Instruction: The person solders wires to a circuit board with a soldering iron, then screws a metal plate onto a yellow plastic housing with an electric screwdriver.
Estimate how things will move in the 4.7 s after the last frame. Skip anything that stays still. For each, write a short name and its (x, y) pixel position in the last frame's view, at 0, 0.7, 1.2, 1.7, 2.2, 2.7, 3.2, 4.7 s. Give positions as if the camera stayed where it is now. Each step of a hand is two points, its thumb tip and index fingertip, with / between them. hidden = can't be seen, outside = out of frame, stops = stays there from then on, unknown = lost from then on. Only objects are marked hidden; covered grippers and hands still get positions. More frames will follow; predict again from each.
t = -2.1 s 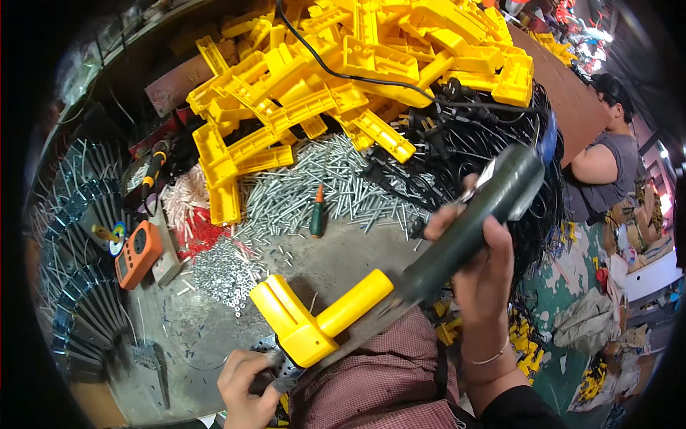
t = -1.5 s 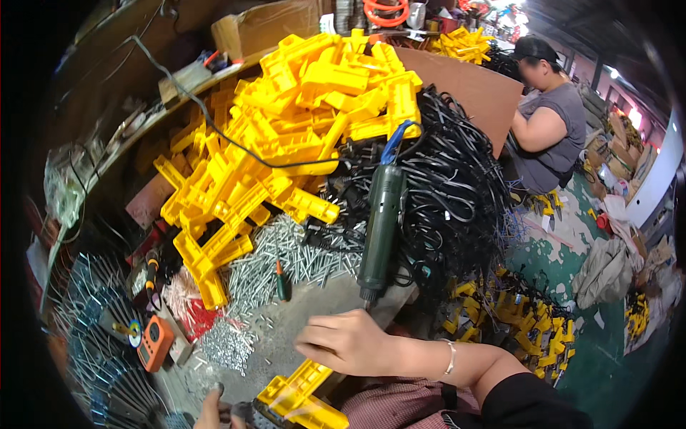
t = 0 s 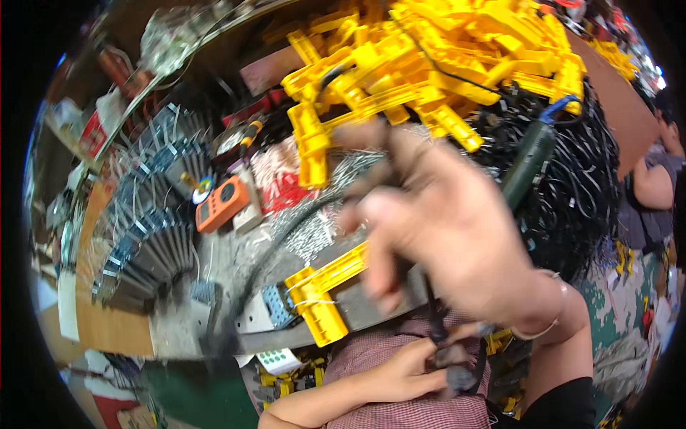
black power cord: (332, 201) (425, 260) (427, 235) (429, 234) (424, 234) (424, 238) (430, 242) (420, 240)
small white insulating sleeve: hidden hidden hidden (293, 269) (314, 276) (320, 286) hidden (375, 271)
left hand: (458, 374)/(472, 331) (349, 344)/(353, 324) (255, 245)/(256, 224) (312, 274)/(286, 245) (311, 279)/(283, 255) (314, 292)/(280, 264) (317, 297)/(287, 281) (257, 249)/(264, 220)
right hand: (369, 202)/(346, 141) (381, 342)/(374, 328) (360, 285)/(364, 284) (354, 276)/(360, 278) (351, 273)/(357, 273) (349, 288)/(358, 287) (347, 286)/(354, 283) (349, 290)/(362, 284)

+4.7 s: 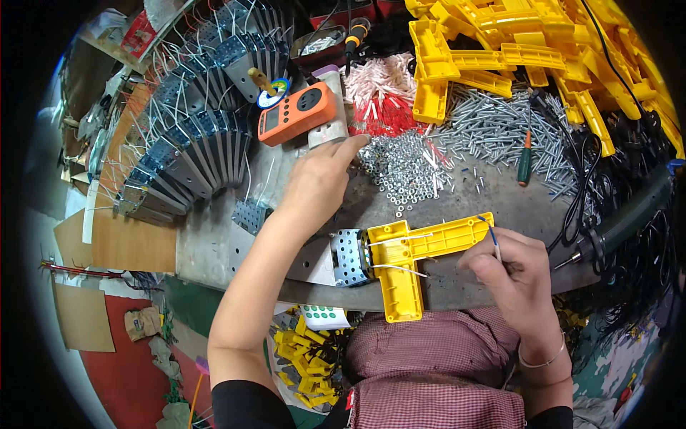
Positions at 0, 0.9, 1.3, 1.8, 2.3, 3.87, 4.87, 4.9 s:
black power cord: (560, 238) (564, 243) (561, 244) (560, 236) (556, 245) (564, 241) (531, 247) (529, 247)
small white insulating sleeve: (497, 253) (488, 255) (486, 254) (464, 258) hidden hidden hidden hidden
small white insulating sleeve: hidden (412, 233) (417, 245) (414, 255) hidden hidden hidden hidden
left hand: (338, 173)/(358, 141) (422, 250)/(410, 201) (434, 258)/(403, 210) (418, 258)/(404, 204) (438, 312)/(464, 285) (365, 184)/(378, 151) (363, 260)/(364, 198) (353, 257)/(354, 193)
right hand: (461, 266)/(473, 262) (466, 269)/(478, 277) (460, 267)/(466, 272) (471, 268)/(474, 261) (460, 291)/(468, 277) (477, 281)/(484, 286) (417, 267)/(423, 258) (412, 269)/(420, 260)

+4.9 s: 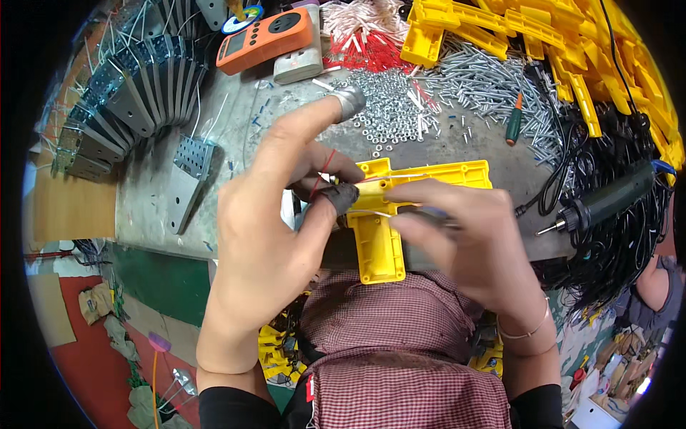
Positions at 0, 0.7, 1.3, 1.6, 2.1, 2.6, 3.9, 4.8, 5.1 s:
black power cord: (536, 201) (535, 202) (531, 203) (535, 202) (534, 202) (529, 203) (525, 210) (535, 200) (535, 200)
thin red sleeve: (323, 173) (377, 196) hidden hidden hidden (376, 226) (359, 241) (384, 244) (384, 244)
left hand: (322, 200)/(336, 112) (367, 220)/(390, 135) (364, 223)/(402, 151) (363, 219)/(369, 131) (369, 219)/(372, 126) (369, 229)/(395, 139) (369, 245)/(373, 153) (360, 202)/(350, 118) (355, 188)/(363, 117)
right hand: (396, 219)/(405, 209) (420, 225)/(421, 202) (411, 223)/(419, 216) (428, 206)/(434, 207) (407, 217)/(405, 200) (407, 205)/(405, 214) (409, 245)/(415, 229) (416, 190)/(418, 165) (416, 222)/(420, 201)

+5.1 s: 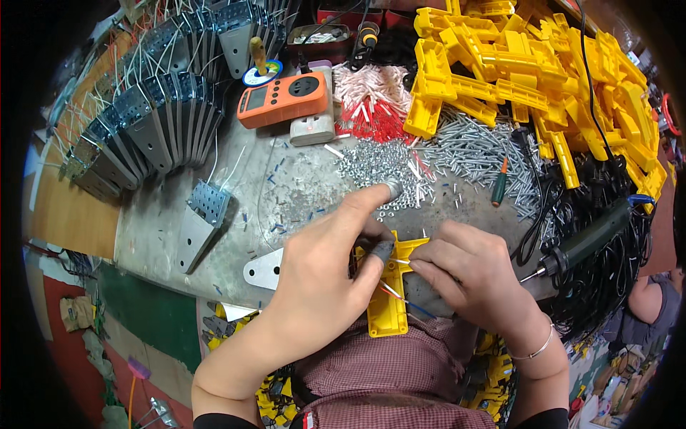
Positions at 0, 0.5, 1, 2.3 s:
black power cord: (516, 251) (516, 251) (516, 251) (510, 265)
left hand: (367, 249)/(380, 191) (372, 247)/(385, 191) (375, 258)/(384, 191) (365, 287)/(392, 234)
right hand: (417, 277)/(421, 259) (422, 272)/(419, 253) (416, 260)/(423, 252) (400, 277)/(404, 275)

